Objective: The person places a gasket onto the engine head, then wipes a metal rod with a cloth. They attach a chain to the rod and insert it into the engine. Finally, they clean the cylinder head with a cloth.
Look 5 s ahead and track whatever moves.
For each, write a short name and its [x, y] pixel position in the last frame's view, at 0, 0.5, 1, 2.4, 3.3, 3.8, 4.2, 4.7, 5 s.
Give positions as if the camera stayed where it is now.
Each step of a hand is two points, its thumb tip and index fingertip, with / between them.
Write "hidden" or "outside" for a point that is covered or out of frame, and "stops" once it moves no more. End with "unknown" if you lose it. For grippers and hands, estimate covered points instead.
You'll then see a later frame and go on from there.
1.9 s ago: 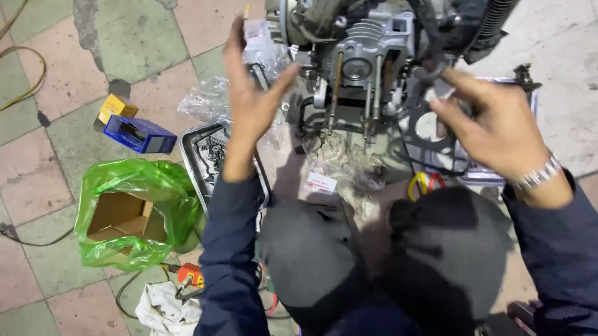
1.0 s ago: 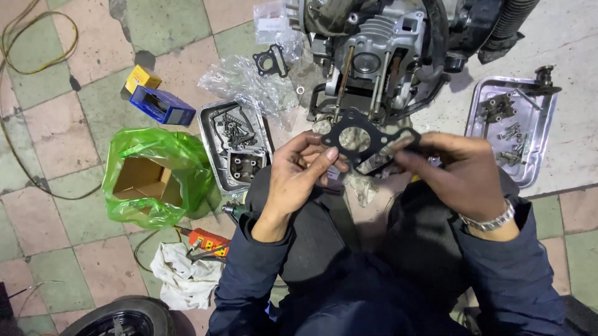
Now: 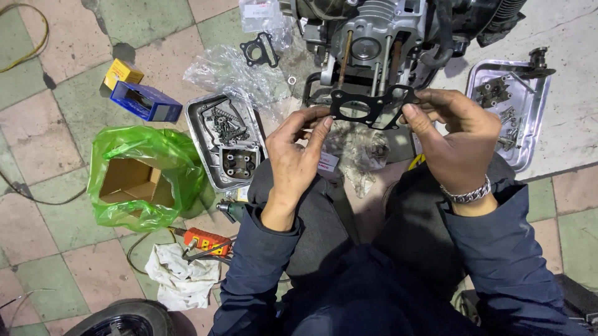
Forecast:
black cylinder head gasket: [372, 106] [372, 104] [372, 104] [372, 103] [372, 103] [367, 128] [371, 163] [365, 126] [371, 110]
left hand: [330, 120]/[327, 110] [329, 113]/[328, 109] [333, 107]/[331, 99] [337, 105]/[339, 95] [331, 113]/[329, 102] [333, 138]/[331, 125] [331, 156]/[328, 132] [324, 128]/[310, 105] [337, 108]/[329, 89]
right hand: [406, 106]/[419, 94] [380, 113]/[391, 105] [379, 108]/[388, 101] [379, 108]/[390, 103] [368, 129]/[380, 111] [374, 148]/[376, 137] [389, 147]/[386, 145] [411, 128]/[402, 98] [379, 115]/[390, 107]

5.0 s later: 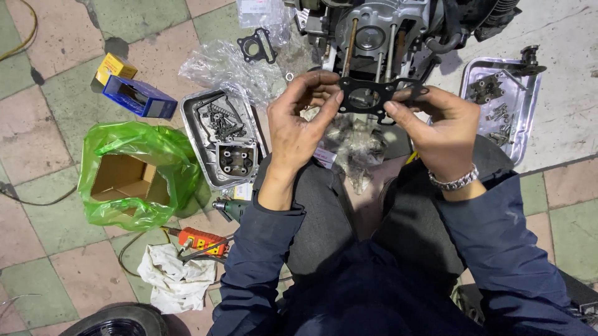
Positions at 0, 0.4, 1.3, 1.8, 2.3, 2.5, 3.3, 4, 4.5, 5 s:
left hand: [343, 94]/[335, 75] [343, 91]/[335, 78] [336, 84]/[336, 76] [336, 90]/[331, 72] [336, 102]/[333, 94] [336, 101]/[333, 94] [342, 103]/[336, 94] [344, 107]/[338, 98] [341, 107]/[337, 97] [340, 112]/[335, 101]
right hand: [384, 103]/[395, 94] [385, 98]/[393, 94] [384, 96]/[395, 89] [384, 92]/[396, 87] [379, 106]/[394, 85] [375, 130]/[386, 103] [387, 143]/[387, 126] [393, 136]/[400, 103] [388, 134]/[398, 107] [391, 132]/[396, 119]

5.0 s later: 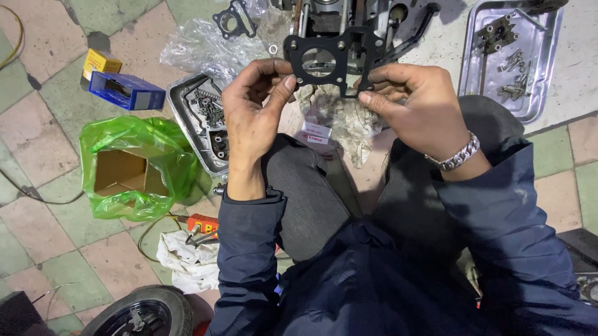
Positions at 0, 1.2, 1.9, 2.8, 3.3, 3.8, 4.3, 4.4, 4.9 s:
black cylinder head gasket: [334, 61] [331, 64] hidden [308, 80] [326, 58] stops
left hand: [294, 81]/[288, 69] [297, 77]/[290, 71] [288, 99]/[278, 83] [270, 80]/[264, 58] [287, 83]/[285, 68] [288, 79]/[283, 67] [290, 78]/[283, 67] [289, 77]/[282, 68] [286, 71]/[283, 61]
right hand: [360, 97]/[365, 82] [367, 100]/[368, 76] [343, 157]/[357, 110] [331, 113]/[344, 93] [330, 73]/[352, 48] [335, 69]/[351, 52] [333, 65]/[351, 50] [335, 64]/[353, 49] [340, 74]/[357, 49]

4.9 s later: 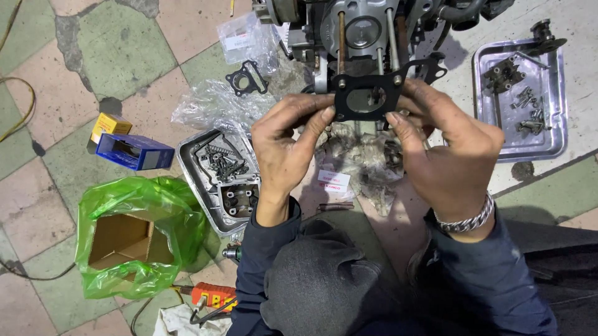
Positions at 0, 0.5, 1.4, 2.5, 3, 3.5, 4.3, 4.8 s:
black cylinder head gasket: [381, 93] [383, 94] [384, 92] [381, 87] [367, 88] [348, 85] [343, 78] [339, 75]
left hand: [332, 113]/[329, 102] [338, 109]/[334, 102] [334, 92]/[328, 79] [335, 87]/[332, 77] [332, 92]/[331, 82] [334, 93]/[333, 84] [330, 86]/[329, 74] [328, 88]/[328, 71]
right hand: [392, 112]/[415, 83] [391, 108]/[412, 86] [387, 121]/[396, 114] [403, 59]/[407, 50] [376, 92]/[386, 71] [352, 74]/[360, 69] [343, 67]/[355, 57] [344, 70]/[351, 55]

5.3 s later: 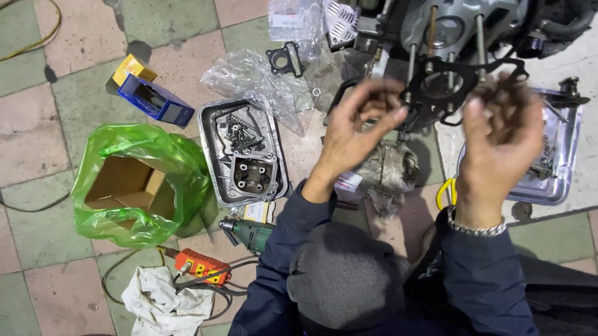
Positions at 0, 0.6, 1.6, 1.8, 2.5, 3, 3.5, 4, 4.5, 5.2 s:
black cylinder head gasket: [456, 84] [459, 90] [458, 92] [457, 92] [454, 89] [451, 86] [451, 85] [403, 107] [423, 106] [394, 118]
left hand: [402, 115]/[400, 92] [397, 118]/[399, 91] [396, 109]/[401, 95] [398, 112]/[405, 94] [406, 106]/[394, 88] [439, 105]/[444, 89] [449, 96]/[451, 93] [436, 138]/[440, 121] [449, 109]/[438, 95] [433, 132]/[431, 129]
right hand: [473, 99]/[508, 79] [460, 122]/[476, 106] [451, 120]/[463, 119] [452, 120]/[463, 115] [450, 112]/[458, 108] [449, 115]/[456, 104] [456, 110]/[455, 109] [431, 97]/[427, 92] [444, 77]/[435, 97] [420, 109]/[423, 118]

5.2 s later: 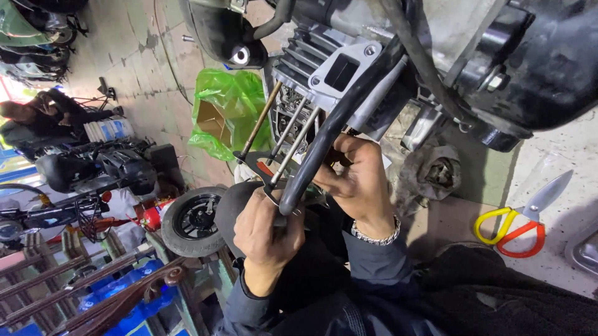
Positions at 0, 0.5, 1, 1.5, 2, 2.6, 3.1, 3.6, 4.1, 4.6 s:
black cylinder head gasket: [264, 175] [261, 174] [269, 177] [283, 175] [289, 181] [296, 178] [293, 178] [244, 194] [264, 172] [249, 189]
left hand: [293, 200]/[290, 197] [299, 193]/[290, 200] [298, 192]/[291, 195] [238, 177]/[221, 171] [233, 178]/[224, 166] [230, 174]/[231, 178] [239, 177]/[221, 173] [214, 151]/[225, 137] [268, 118]/[271, 139] [187, 121]/[216, 113]
right hand: [303, 169]/[318, 175] [301, 168]/[315, 175] [299, 163]/[316, 173] [304, 152]/[312, 149] [311, 155]/[326, 150] [321, 151]/[327, 154] [319, 154]/[328, 159] [282, 236]/[289, 236] [263, 156]/[271, 150] [264, 224]/[270, 215]

